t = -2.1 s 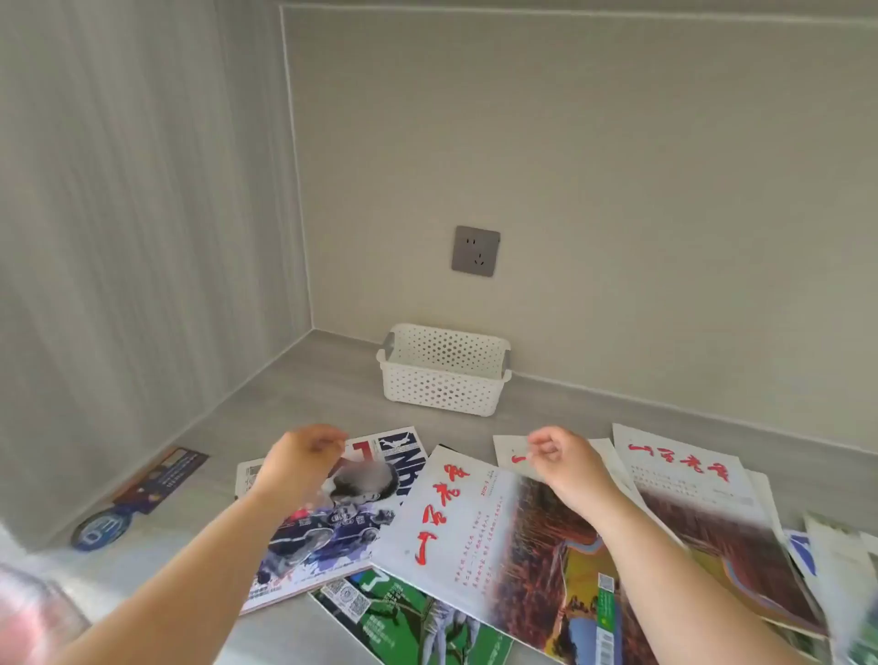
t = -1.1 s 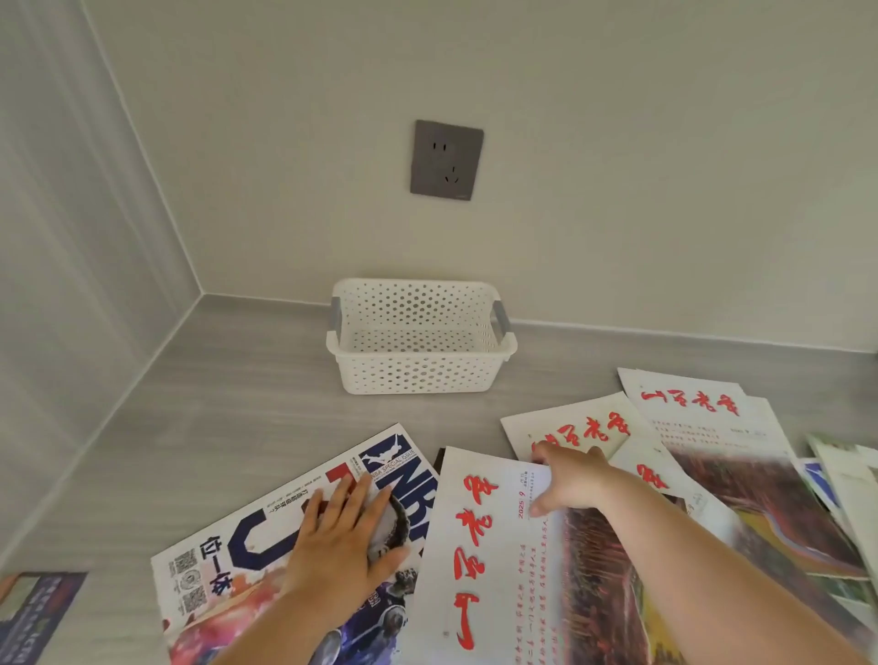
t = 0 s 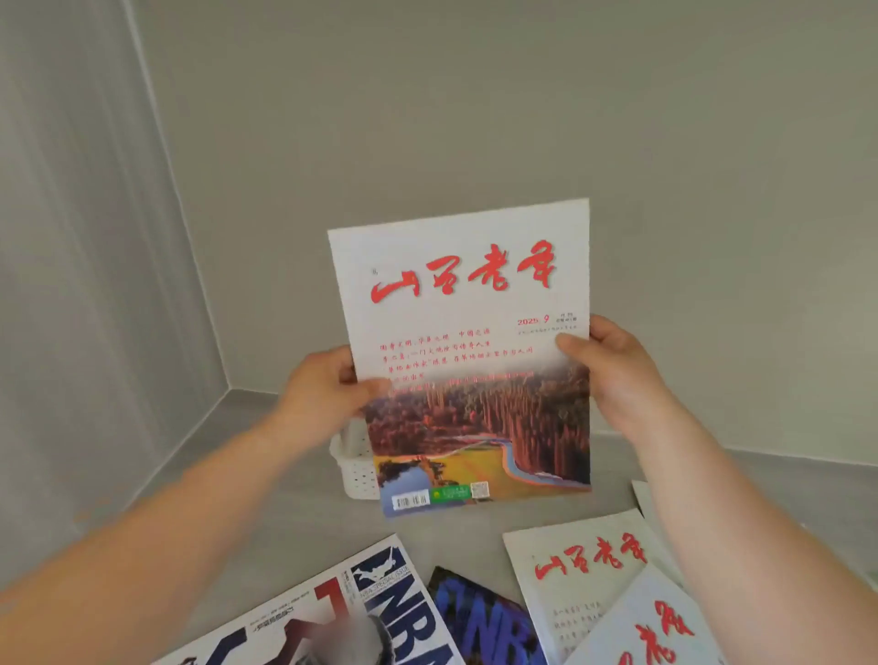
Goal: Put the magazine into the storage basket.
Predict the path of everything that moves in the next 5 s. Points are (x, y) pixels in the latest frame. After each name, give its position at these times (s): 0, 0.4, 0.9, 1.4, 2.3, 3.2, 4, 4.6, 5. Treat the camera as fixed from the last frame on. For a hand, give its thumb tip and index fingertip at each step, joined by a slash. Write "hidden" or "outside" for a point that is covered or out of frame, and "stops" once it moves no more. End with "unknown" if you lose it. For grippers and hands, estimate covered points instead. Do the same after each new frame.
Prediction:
white magazine with autumn forest cover: (473, 359) (423, 314) (432, 336) (430, 348) stops
white NBA magazine: (329, 624) (329, 624) (329, 624) (329, 624) (329, 624) outside (450, 428) (438, 336) (429, 351)
left hand: (381, 383)/(385, 360) (352, 315)/(354, 310) (371, 340)/(370, 332) (366, 360)/(367, 352) (301, 568)/(298, 533) (300, 634)/(307, 631) (347, 431)/(362, 407) (367, 343)/(367, 331) (361, 361)/(362, 356)
right hand: (552, 344)/(544, 326) (487, 324)/(479, 307) (488, 344)/(483, 332) (485, 360)/(482, 347) (482, 517)/(478, 500) outside/(483, 650) (510, 493)/(508, 488) (496, 357)/(489, 352) (480, 378)/(475, 380)

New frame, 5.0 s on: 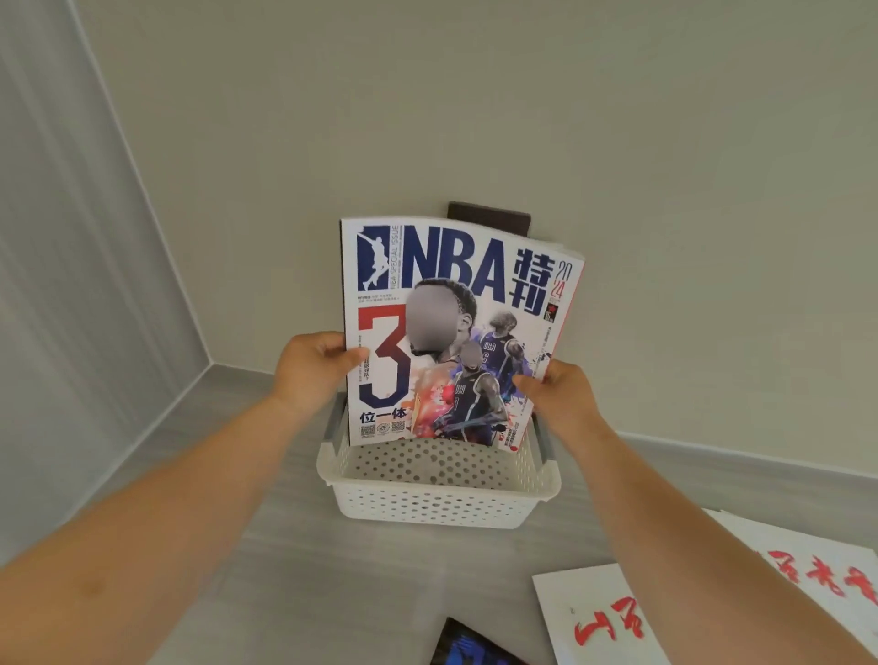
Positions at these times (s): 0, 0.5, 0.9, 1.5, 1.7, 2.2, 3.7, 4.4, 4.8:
white magazine with autumn forest cover: outside outside outside outside outside outside (575, 403) (452, 334) (454, 337)
left hand: (361, 348)/(363, 339) (367, 337)/(368, 328) (369, 343)/(367, 329) (403, 538)/(415, 538) outside outside (400, 385)/(413, 352) (359, 336)/(367, 320) (363, 335)/(365, 321)
right hand: (517, 377)/(509, 377) (523, 368)/(515, 369) (522, 368)/(526, 361) (618, 522)/(611, 501) outside outside (669, 437)/(665, 444) (521, 378)/(514, 379) (529, 374)/(520, 365)

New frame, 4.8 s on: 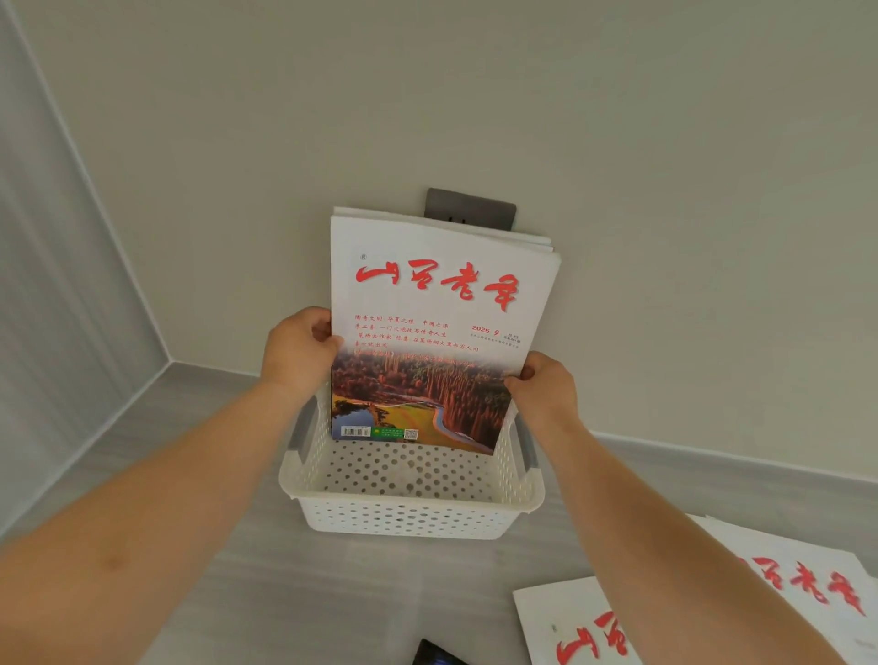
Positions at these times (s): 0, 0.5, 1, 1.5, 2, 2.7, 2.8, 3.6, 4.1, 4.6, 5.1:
white magazine with autumn forest cover: (432, 339) (429, 336) (453, 512) (453, 512) (453, 512) (453, 512) (453, 512) (453, 512) (453, 512) hidden hidden
dark blue and green NBA magazine: (436, 655) (436, 655) (436, 655) outside outside (455, 603) (457, 586) (451, 255) (424, 347) stops
left hand: (335, 334)/(337, 319) (330, 329)/(308, 295) outside outside outside outside outside (322, 276)/(326, 258) (327, 356)/(332, 340) (338, 346)/(331, 333) (343, 396)/(348, 382)
right hand: (513, 376)/(504, 366) (513, 369)/(523, 353) outside outside outside outside outside (546, 289)/(547, 274) (484, 357)/(490, 346) (494, 361)/(511, 360) (543, 411)/(547, 394)

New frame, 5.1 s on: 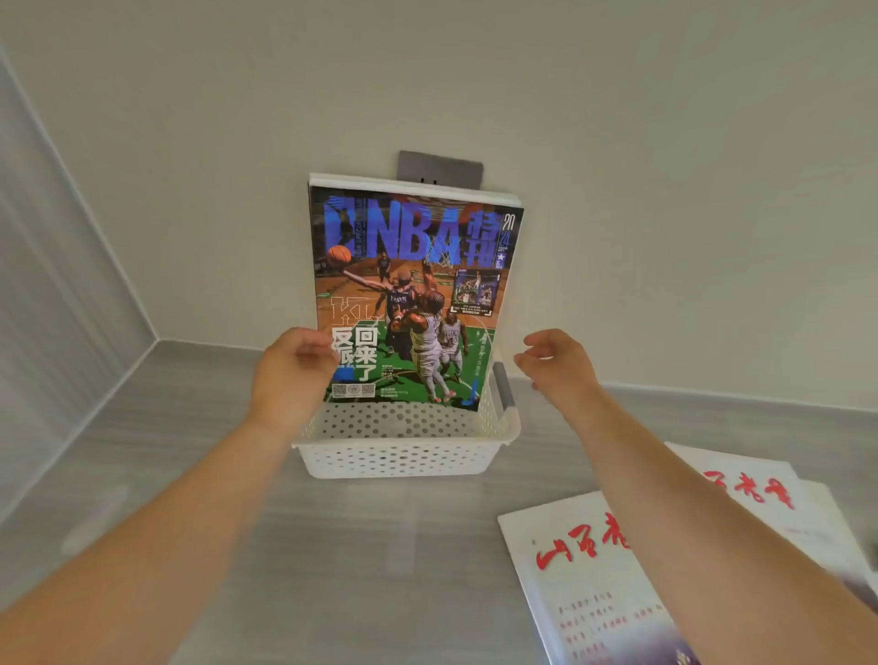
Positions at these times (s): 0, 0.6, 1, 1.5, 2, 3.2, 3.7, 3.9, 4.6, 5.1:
white magazine with red flags cover: (590, 583) (590, 583) (546, 585) (551, 590) (548, 522) (395, 301) (402, 305) (404, 303) (413, 308) (413, 308)
white magazine with autumn forest cover: (755, 500) (755, 500) (755, 500) (755, 500) (755, 500) (755, 500) (755, 500) (755, 500) (755, 500) (682, 550)
left hand: (332, 352)/(336, 339) outside/(518, 659) outside/(557, 642) outside/(593, 631) (578, 640)/(604, 591) (320, 340)/(317, 321) (320, 329)/(296, 293) (326, 329)/(313, 298) (616, 565)/(653, 566) (742, 637)/(688, 588)
right hand: (515, 355)/(519, 341) outside outside/(767, 628) outside/(763, 645) (749, 642)/(745, 629) (477, 336)/(466, 330) (477, 332)/(481, 334) (482, 334)/(492, 330) (794, 563)/(772, 550) outside

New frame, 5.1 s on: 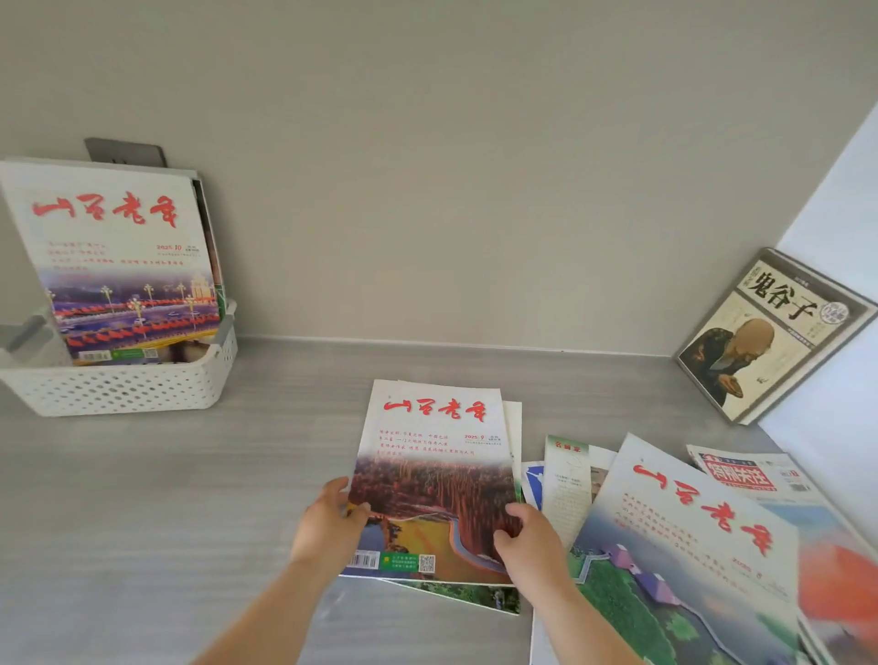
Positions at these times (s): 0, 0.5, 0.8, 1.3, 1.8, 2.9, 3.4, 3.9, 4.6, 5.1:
white magazine with autumn forest cover: (434, 480) (436, 480) (436, 453) (319, 381) (105, 202) (136, 268) (121, 266) stops
white magazine with green pond cover: (480, 594) (480, 594) (480, 594) (480, 594) (480, 594) (480, 594) (480, 594) (480, 594) (453, 488) (414, 426)
left hand: (361, 505)/(344, 479) (372, 492)/(376, 467) (370, 478)/(391, 457) (191, 397)/(183, 361) outside (37, 288)/(18, 269) (25, 327)/(38, 317) (298, 524)/(309, 510) (394, 467)/(403, 456) (337, 441)/(356, 414)
right hand: (499, 521)/(505, 495) (502, 514)/(507, 490) (506, 466)/(531, 451) (376, 384)/(365, 374) (173, 247)/(159, 250) (197, 291)/(194, 299) (249, 329)/(234, 323) (485, 516)/(487, 501) (473, 533)/(484, 494) (480, 446)/(469, 431)

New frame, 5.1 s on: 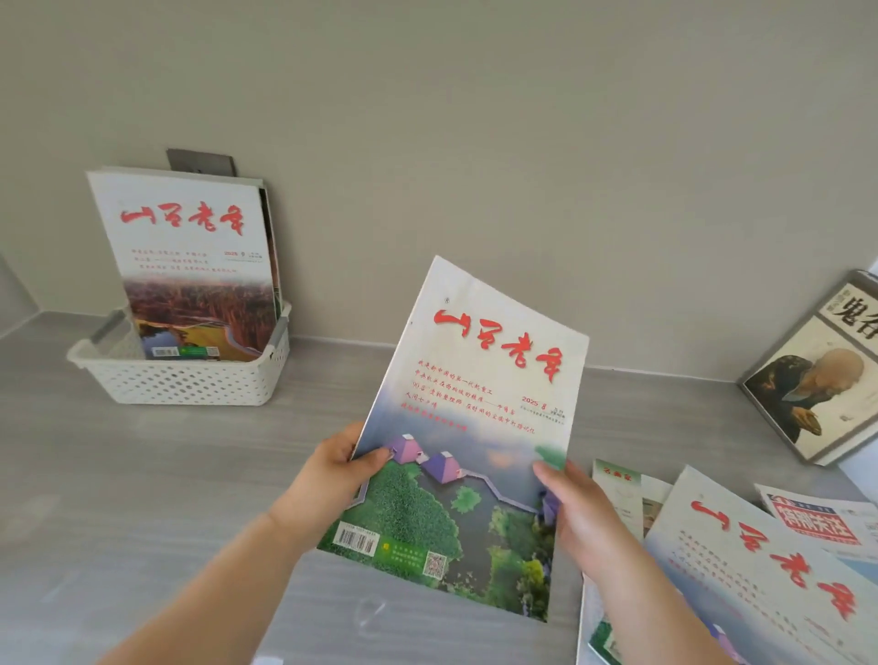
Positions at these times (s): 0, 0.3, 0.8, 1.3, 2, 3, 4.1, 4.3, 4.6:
white magazine with green pond cover: (464, 446) (346, 375) (168, 209) (194, 262) (218, 279) stops
white magazine with green pond cover: (761, 583) (761, 583) (761, 583) (761, 583) (761, 583) (761, 583) outside (781, 590) (456, 453)
left hand: (385, 453)/(405, 428) (252, 414)/(256, 391) (65, 233)/(60, 223) (117, 278)/(119, 276) (103, 280)/(98, 273) outside (659, 614)/(682, 573) (593, 583)/(607, 535) (344, 467)/(360, 440)
right hand: (527, 468)/(515, 451) (423, 399)/(419, 387) (246, 240)/(250, 233) (244, 272)/(249, 275) (267, 298)/(276, 294) outside outside/(862, 641) (791, 602)/(781, 553) (548, 462)/(546, 432)

